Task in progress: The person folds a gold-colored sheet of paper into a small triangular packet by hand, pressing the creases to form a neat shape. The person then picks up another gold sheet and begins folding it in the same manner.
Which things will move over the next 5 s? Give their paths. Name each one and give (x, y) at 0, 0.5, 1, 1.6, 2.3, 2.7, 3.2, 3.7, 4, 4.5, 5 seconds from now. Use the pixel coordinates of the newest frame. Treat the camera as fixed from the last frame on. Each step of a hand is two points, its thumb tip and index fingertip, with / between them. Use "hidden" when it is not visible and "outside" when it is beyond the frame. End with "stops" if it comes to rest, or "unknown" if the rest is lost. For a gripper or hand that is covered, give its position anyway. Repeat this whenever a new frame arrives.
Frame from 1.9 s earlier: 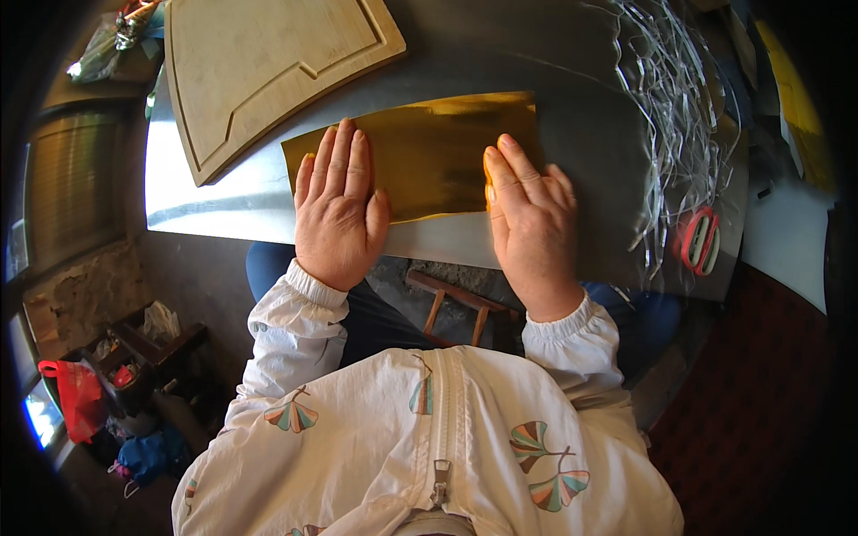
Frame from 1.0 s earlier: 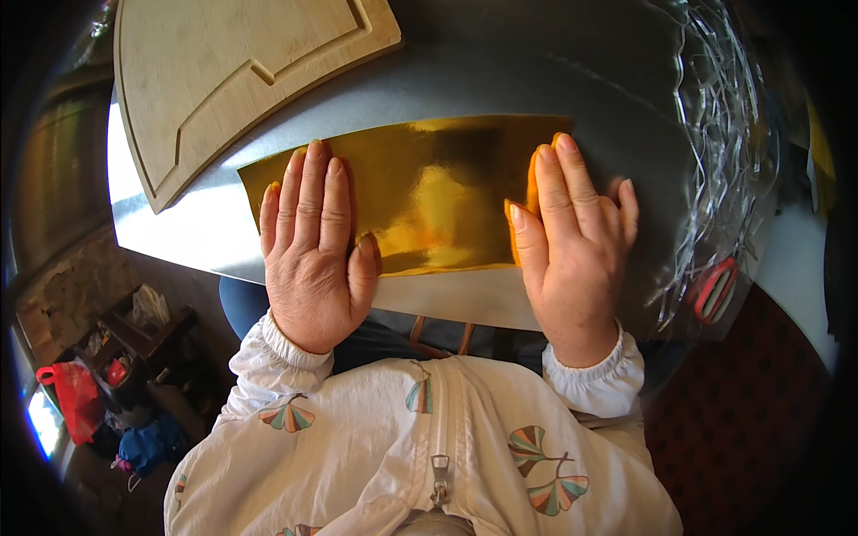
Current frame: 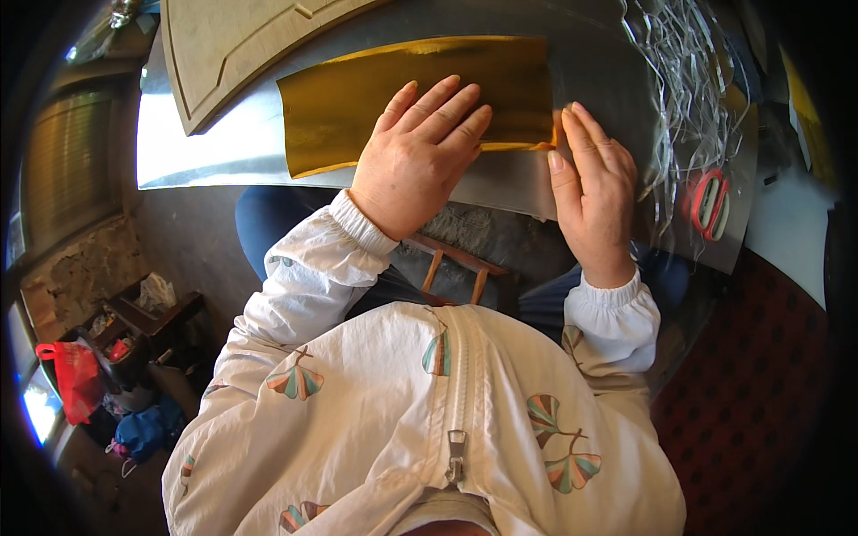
gold foil paper sheet: (417, 102) (427, 104) (420, 106) (422, 113) (424, 119) (421, 122) (421, 123) (421, 131) (423, 130) (420, 125) (421, 102)
left hand: (472, 149)/(488, 108) (471, 170)/(487, 131) (472, 178)/(487, 136) (498, 247)/(514, 152) (514, 267)/(550, 154) (513, 272)/(552, 159) (511, 276)/(557, 170) (506, 277)/(560, 176) (505, 278)/(560, 176) (521, 264)/(563, 171) (406, 251)/(374, 161)
right hand: (554, 154)/(565, 114) (555, 112)/(562, 66) (558, 104)/(552, 63) (554, 103)/(552, 61) (554, 102)/(552, 61) (553, 102)/(552, 62) (557, 98)/(554, 63) (558, 94)/(557, 58) (558, 77)/(566, 39) (549, 100)/(552, 56) (518, 134)/(523, 91)

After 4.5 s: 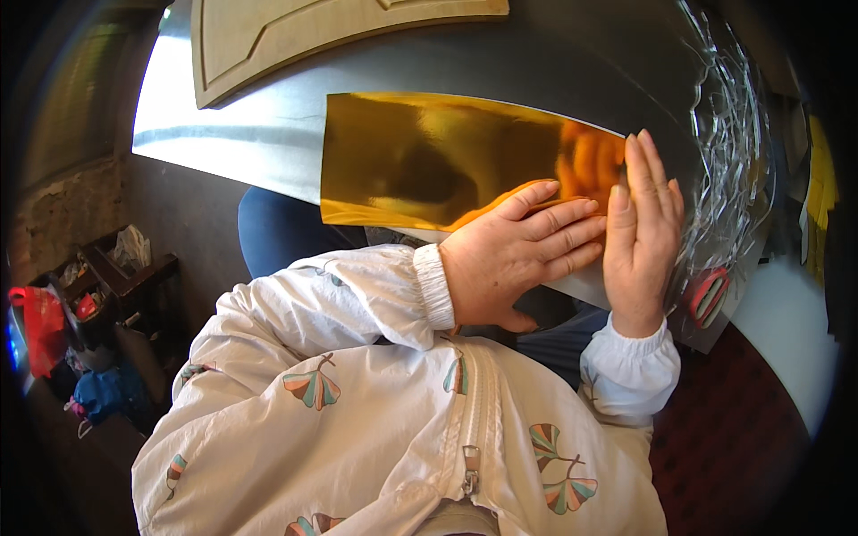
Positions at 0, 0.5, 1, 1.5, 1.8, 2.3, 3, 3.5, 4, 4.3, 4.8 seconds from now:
gold foil paper sheet: (469, 165) (475, 134) (496, 153) (519, 173) (510, 171) (499, 163) (502, 144) (508, 144) (514, 154) stops
left hand: (529, 322)/(594, 247) (420, 289)/(411, 192) (423, 210)/(430, 167) (406, 211)/(425, 160) (413, 201)/(413, 162) (396, 148)/(396, 131) (396, 135)/(392, 118) (454, 239)/(455, 168) (453, 250)/(450, 161) stops
right hand: (611, 185)/(625, 137) (564, 201)/(580, 156) (521, 211)/(553, 159) (457, 233)/(463, 195) (473, 224)/(467, 198) (505, 185)/(513, 172) (527, 128)/(535, 130) (529, 131)/(536, 133) stops

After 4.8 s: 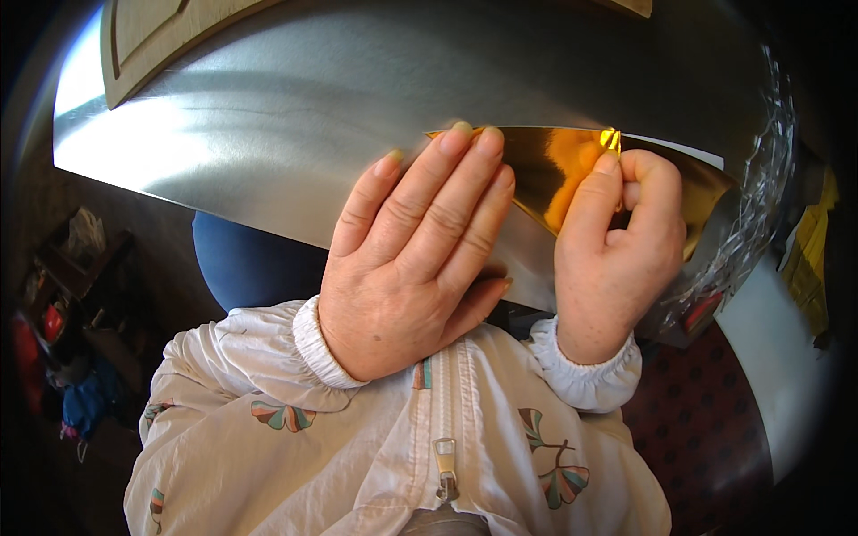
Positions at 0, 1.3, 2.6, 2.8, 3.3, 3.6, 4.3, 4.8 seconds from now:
gold foil paper sheet: (590, 190) (593, 192) (602, 187) (614, 184) (578, 216) (575, 207) (603, 210) (658, 204)
left hand: (488, 281)/(495, 170) (534, 300)/(546, 186) (506, 270)/(560, 170) (504, 276)/(549, 167) (548, 208)/(592, 107) (561, 174)/(634, 96) (536, 268)/(561, 267) (568, 263)/(587, 256)
right hand: (600, 157)/(608, 166) (597, 154)/(606, 160) (506, 262)/(558, 211) (542, 274)/(590, 234) (493, 300)/(529, 268) (572, 280)/(601, 261) (580, 287)/(606, 274) (619, 276)/(636, 270)

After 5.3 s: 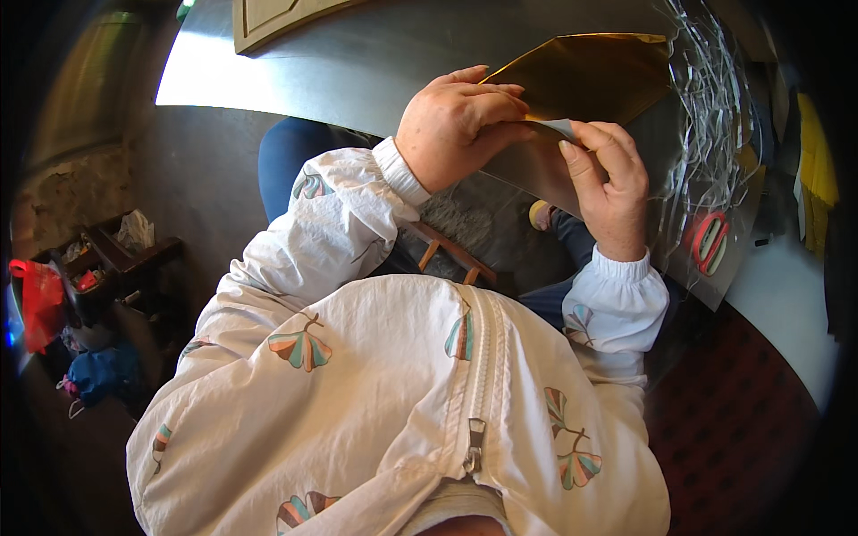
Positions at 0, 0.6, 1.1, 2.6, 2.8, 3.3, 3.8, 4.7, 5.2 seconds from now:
gold foil paper sheet: (579, 83) (569, 73) (569, 70) (570, 69) (570, 68) (568, 68) (568, 67) (585, 94) (581, 96)
left hand: (524, 136)/(519, 118) (521, 118)/(515, 99) (523, 115)/(515, 101) (526, 113)/(525, 98) (517, 109)/(505, 88) (511, 103)/(501, 87) (499, 99)/(490, 92) (486, 115)/(500, 100) (483, 95)/(483, 71)
right hand: (565, 142)/(571, 136) (553, 111)/(571, 123) (553, 106)/(572, 117) (543, 102)/(558, 109) (548, 98)/(566, 112) (552, 89)/(567, 108) (557, 82)/(567, 105) (550, 143)/(563, 143) (578, 104)/(580, 122)

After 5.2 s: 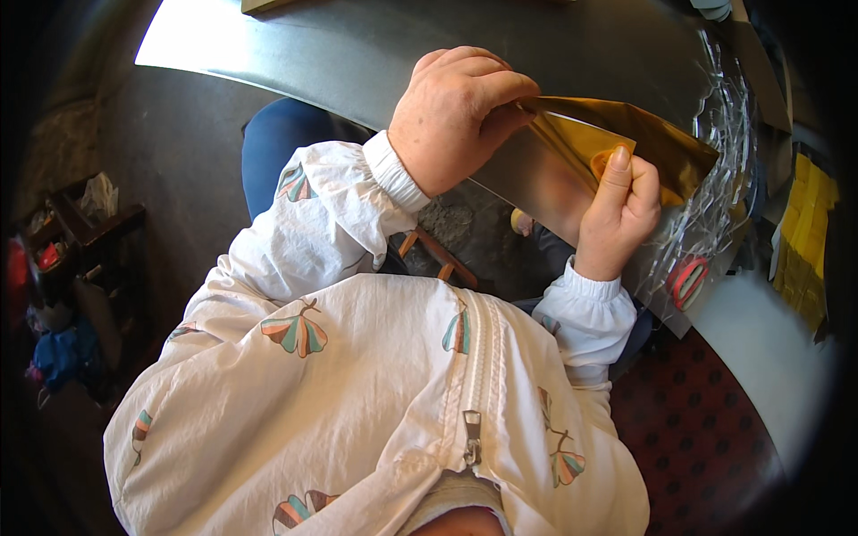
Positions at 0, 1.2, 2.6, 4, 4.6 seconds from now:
gold foil paper sheet: (619, 143) (611, 197) (609, 182) (625, 181) (617, 176)
left hand: (520, 115)/(528, 92) (550, 152)/(541, 168) (548, 117)/(541, 47) (517, 147)/(521, 136) (510, 142)/(514, 134)
right hand: (613, 149)/(608, 164) (591, 237)/(610, 239) (541, 218)/(556, 216) (617, 164)/(611, 182) (609, 151)/(612, 174)

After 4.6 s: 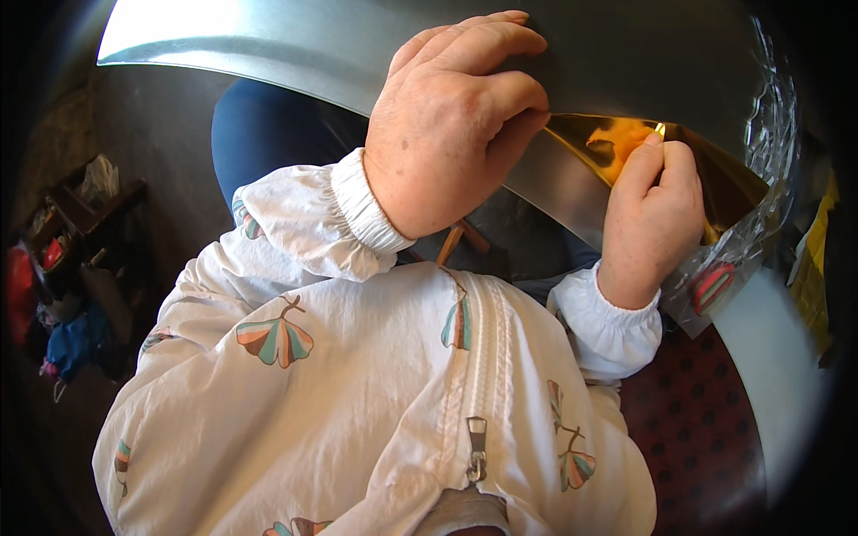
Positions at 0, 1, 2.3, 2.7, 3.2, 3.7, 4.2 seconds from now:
gold foil paper sheet: (657, 172) (666, 171) (675, 173) (675, 174) (618, 174) (617, 204) (612, 152)
left hand: (526, 115)/(531, 105) (566, 211)/(620, 142) (541, 249)/(616, 154) (547, 225)/(615, 141) (487, 137)/(536, 133) (501, 147)/(532, 135) (538, 61)/(547, 37)
right hand: (648, 135)/(648, 162) (643, 137)/(644, 159) (648, 142)/(654, 174) (582, 200)/(633, 170) (685, 242)/(724, 240) (675, 223)/(702, 178) (733, 184)/(728, 158)

